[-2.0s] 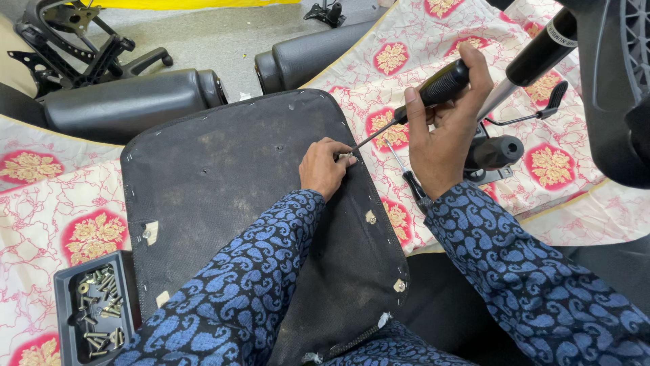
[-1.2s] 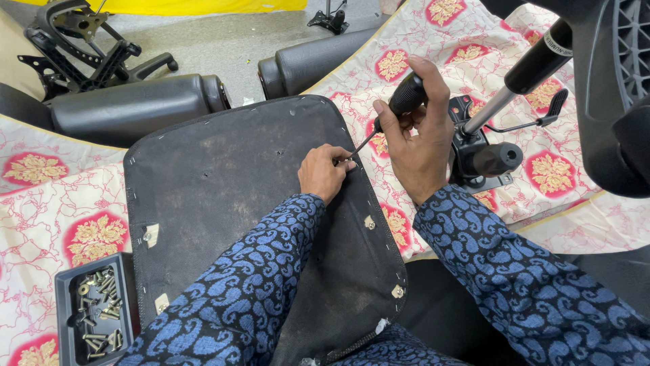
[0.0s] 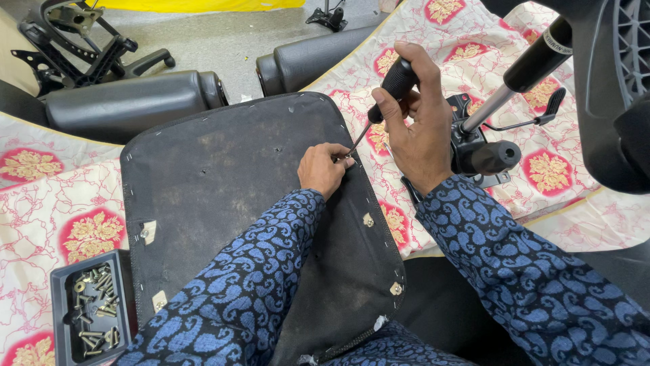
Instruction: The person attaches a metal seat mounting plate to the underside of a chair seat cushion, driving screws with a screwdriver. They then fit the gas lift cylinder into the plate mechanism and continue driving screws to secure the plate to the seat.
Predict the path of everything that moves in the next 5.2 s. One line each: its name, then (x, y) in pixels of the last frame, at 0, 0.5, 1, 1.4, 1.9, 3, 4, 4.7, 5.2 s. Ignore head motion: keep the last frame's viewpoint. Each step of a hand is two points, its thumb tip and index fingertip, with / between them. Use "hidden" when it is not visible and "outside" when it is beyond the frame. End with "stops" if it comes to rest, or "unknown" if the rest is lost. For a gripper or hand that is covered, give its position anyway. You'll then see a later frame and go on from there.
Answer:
black-handled screwdriver: (383, 103) (369, 102) (373, 102) (374, 100) (373, 99) (370, 100) (368, 98) stops
right hand: (374, 92)/(403, 50) (354, 100)/(372, 52) (380, 83)/(390, 40) (365, 84)/(385, 40) (374, 76)/(388, 35) (378, 77)/(387, 34) (381, 68)/(383, 29) (376, 76)/(387, 36) (376, 72)/(382, 38)

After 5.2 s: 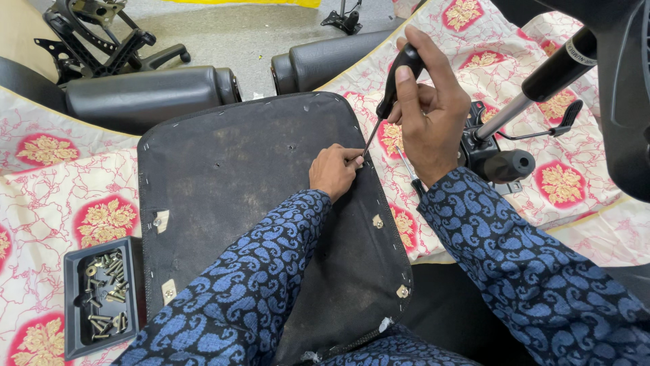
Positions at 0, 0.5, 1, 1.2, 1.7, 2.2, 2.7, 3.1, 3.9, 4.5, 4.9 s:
left hand: (359, 159)/(361, 152) (357, 158)/(361, 153) (361, 167)/(358, 157) (360, 173)/(358, 158) (355, 195)/(360, 164) stops
right hand: (402, 73)/(411, 39) (409, 80)/(425, 36) (414, 66)/(420, 30) (400, 64)/(405, 36) (406, 65)/(409, 29) (410, 61)/(410, 25) (406, 66)/(410, 37) (378, 79)/(391, 49) (396, 67)/(400, 37) (399, 70)/(402, 33) (383, 71)/(397, 42)

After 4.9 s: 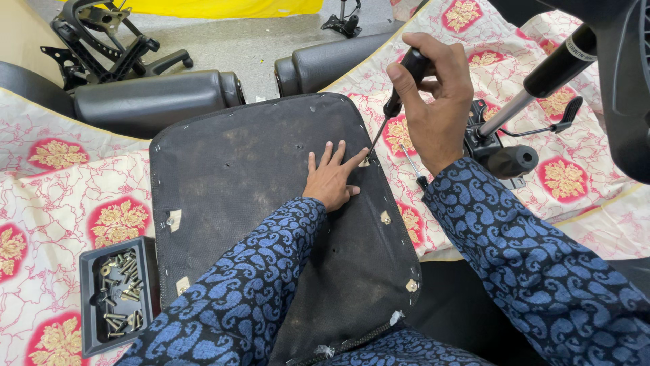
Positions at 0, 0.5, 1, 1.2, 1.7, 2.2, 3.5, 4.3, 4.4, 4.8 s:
right hand: (391, 67)/(405, 39) (394, 71)/(402, 47) (404, 70)/(418, 28) (392, 67)/(402, 41) (410, 69)/(417, 34) (412, 65)/(420, 19) (401, 66)/(406, 33) (399, 65)/(405, 42) (409, 62)/(408, 32) (398, 62)/(406, 40)

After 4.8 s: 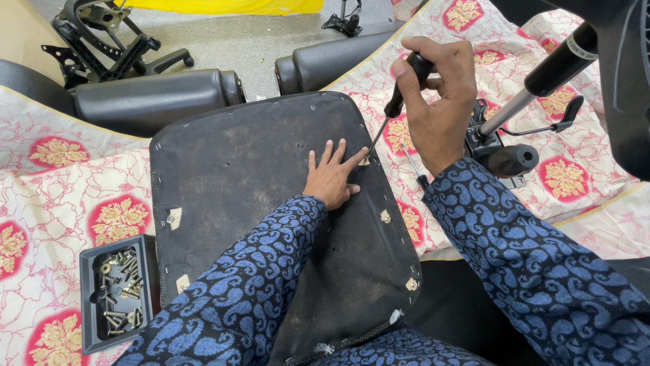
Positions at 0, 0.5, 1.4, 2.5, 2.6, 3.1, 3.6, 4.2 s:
right hand: (397, 62)/(405, 40) (411, 67)/(422, 28) (409, 61)/(407, 39) (404, 66)/(409, 38) (399, 68)/(409, 49) (403, 64)/(407, 41) (420, 65)/(419, 28) (419, 62)/(420, 25)

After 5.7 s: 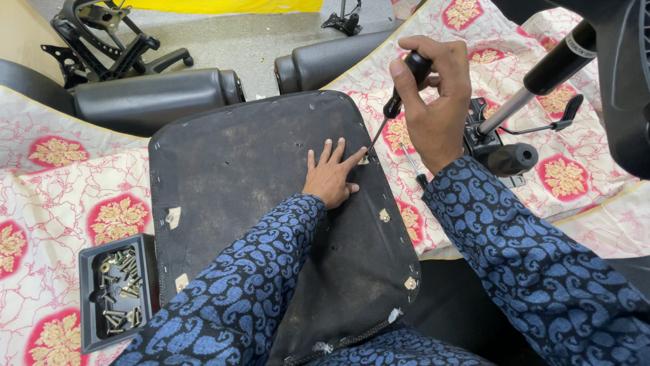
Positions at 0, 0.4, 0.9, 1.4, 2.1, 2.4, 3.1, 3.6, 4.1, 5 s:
right hand: (398, 64)/(404, 46) (408, 59)/(407, 32) (414, 65)/(413, 32) (408, 67)/(412, 28) (406, 63)/(409, 35) (394, 61)/(396, 39) (413, 60)/(410, 33) (402, 61)/(403, 37) (394, 63)/(402, 38) (409, 59)/(404, 38)

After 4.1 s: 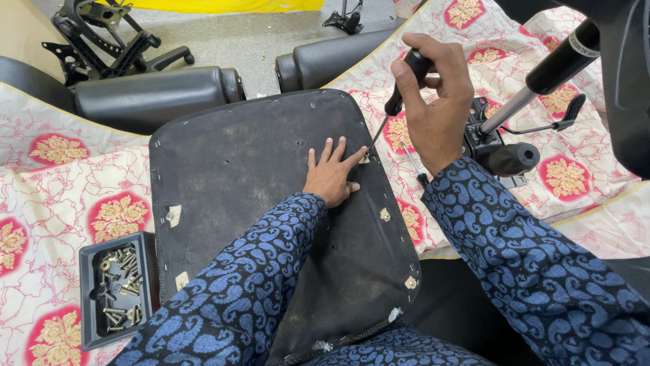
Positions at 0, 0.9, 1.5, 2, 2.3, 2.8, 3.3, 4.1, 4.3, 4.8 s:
right hand: (397, 63)/(405, 38) (411, 59)/(406, 38) (393, 68)/(398, 47) (398, 66)/(405, 38) (406, 61)/(401, 39) (394, 65)/(402, 48) (396, 64)/(401, 39) (406, 58)/(403, 38) (410, 64)/(410, 35) (416, 59)/(411, 33)

